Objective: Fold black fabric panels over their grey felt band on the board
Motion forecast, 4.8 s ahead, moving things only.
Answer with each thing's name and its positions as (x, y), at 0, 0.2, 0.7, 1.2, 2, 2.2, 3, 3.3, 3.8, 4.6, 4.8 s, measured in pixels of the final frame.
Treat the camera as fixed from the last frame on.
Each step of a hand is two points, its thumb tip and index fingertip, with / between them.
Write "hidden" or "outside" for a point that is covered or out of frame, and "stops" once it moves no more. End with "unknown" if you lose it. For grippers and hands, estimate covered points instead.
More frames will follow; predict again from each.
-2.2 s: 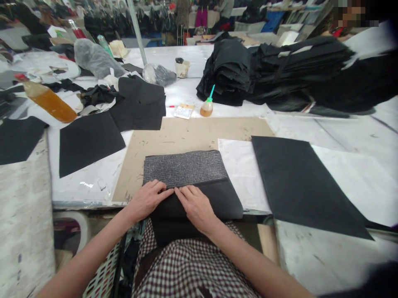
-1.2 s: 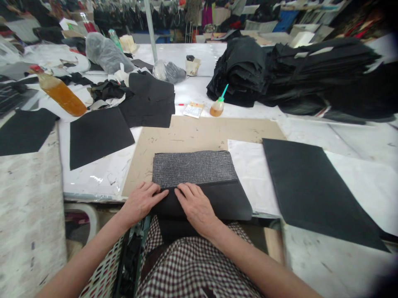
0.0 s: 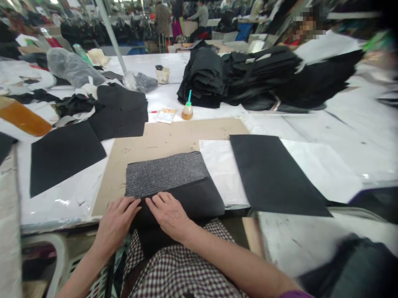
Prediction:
black fabric panel: (177, 205) (176, 208) (180, 211) (244, 188) (277, 176) stops
black fabric panel: hidden hidden hidden (173, 209) (185, 203) (182, 207) (181, 203) (181, 203) (181, 203) (179, 205) (178, 202)
left hand: (140, 210)/(142, 201) (142, 209)/(141, 200) (143, 225)/(140, 226) (152, 197)/(151, 188) (191, 192)/(191, 194) (191, 195)/(192, 194) (192, 185)/(198, 182) (192, 186)/(199, 183) (193, 188)/(198, 183) (170, 193)/(180, 188) (170, 194)/(179, 187)
right hand: (155, 209)/(148, 200) (187, 199)/(177, 189) (192, 200)/(187, 190) (286, 165)/(281, 172) (226, 186)/(217, 175) (203, 195)/(196, 185) (213, 178)/(208, 180) (212, 183)/(209, 182) (220, 180)/(214, 178) (200, 191)/(192, 182) (187, 196)/(180, 187)

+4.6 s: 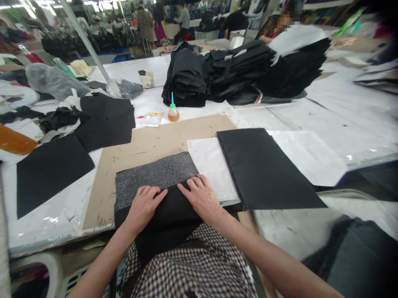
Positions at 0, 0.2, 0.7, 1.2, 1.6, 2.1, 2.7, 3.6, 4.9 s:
black fabric panel: (169, 209) (167, 205) (167, 207) (167, 205) (166, 206) (167, 206) (168, 206) (165, 209) (215, 190)
left hand: (158, 198)/(167, 191) (158, 198)/(166, 191) (134, 208)/(144, 200) (128, 209)/(135, 201) (117, 215)/(129, 207) (117, 215)/(128, 207) (101, 226)/(113, 216) (128, 219)/(124, 216) (125, 213)/(127, 206)
right hand: (187, 192)/(178, 184) (174, 198)/(167, 190) (172, 199)/(158, 192) (147, 210)/(140, 201) (147, 210)/(135, 202) (146, 209)/(134, 202) (146, 209)/(136, 202) (188, 187)/(182, 182) (233, 158)/(234, 166)

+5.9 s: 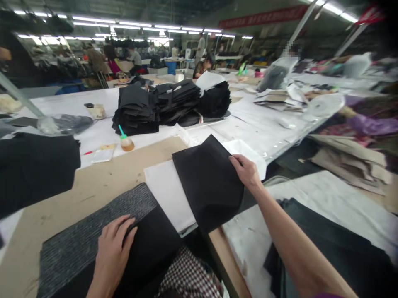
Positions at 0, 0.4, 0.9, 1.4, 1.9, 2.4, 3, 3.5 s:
black fabric panel: (211, 182) (264, 197) outside outside outside outside outside outside
left hand: (135, 229)/(135, 219) (170, 181)/(160, 155) (197, 246)/(201, 208) (152, 253)/(158, 231) (155, 251)/(163, 234) (150, 250)/(154, 236) (148, 260)/(147, 241) (149, 263)/(150, 250)
right hand: (231, 158)/(229, 159) (270, 155)/(256, 156) (282, 211)/(266, 203) (163, 249)/(148, 248) (157, 239)/(153, 240) (162, 245)/(159, 239) (159, 265)/(157, 255) (155, 261)/(154, 255)

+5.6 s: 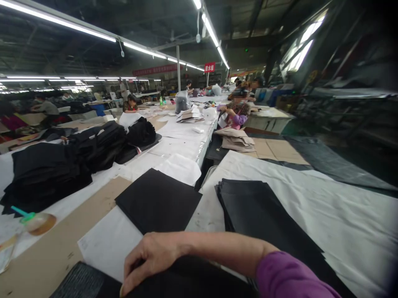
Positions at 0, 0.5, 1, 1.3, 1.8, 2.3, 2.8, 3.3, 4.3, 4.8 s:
black fabric panel: (187, 280) (148, 220) (165, 205) (164, 203) (166, 200) stops
right hand: (126, 297)/(129, 290) (161, 181)/(161, 186) (173, 178)/(176, 181) (172, 182)/(173, 179) outside outside outside outside outside (94, 294)/(91, 297)

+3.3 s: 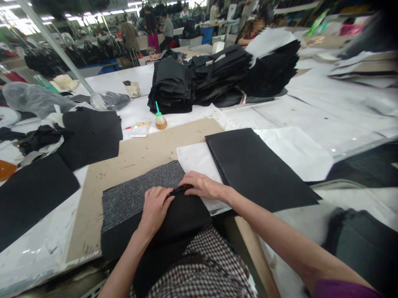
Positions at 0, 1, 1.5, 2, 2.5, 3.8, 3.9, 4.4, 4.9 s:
black fabric panel: (160, 222) (160, 222) (158, 224) (158, 227) (155, 224) (152, 225) (152, 225) (153, 226) (158, 224)
left hand: (172, 196)/(174, 190) (171, 197)/(179, 193) (173, 200)/(178, 193) (145, 213)/(153, 206) (144, 216)/(152, 206) (100, 241)/(111, 229) (100, 242)/(112, 229) (84, 255)/(96, 241) (121, 236)/(122, 224)
right hand: (185, 193)/(180, 188) (188, 192)/(186, 191) (191, 188)/(187, 187) (181, 204)/(169, 195) (161, 214)/(152, 205) (130, 232)/(117, 224) (129, 232)/(117, 224) (130, 233)/(117, 225) (171, 209)/(160, 202)

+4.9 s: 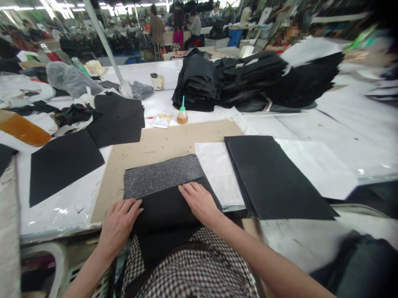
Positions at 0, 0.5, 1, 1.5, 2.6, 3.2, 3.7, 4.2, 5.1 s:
black fabric panel: (174, 207) (179, 211) (267, 176) (274, 179) stops
black fabric panel: hidden hidden (182, 205) (179, 205) (179, 203) (178, 203) (177, 206) (176, 205) (170, 206)
left hand: (141, 210)/(143, 200) (143, 235)/(147, 234) (173, 193)/(173, 186) (189, 186)/(189, 185) (191, 182)/(194, 178) (191, 184)/(196, 181) (184, 187)/(188, 181) (164, 194)/(173, 189) (140, 202)/(152, 195)
right hand: (188, 196)/(178, 188) (181, 214)/(180, 205) (297, 159)/(300, 170) (263, 167)/(259, 158) (207, 176)/(201, 176) (211, 178)/(204, 179) (198, 188)/(191, 181) (198, 190)/(187, 181) (175, 195)/(165, 188)

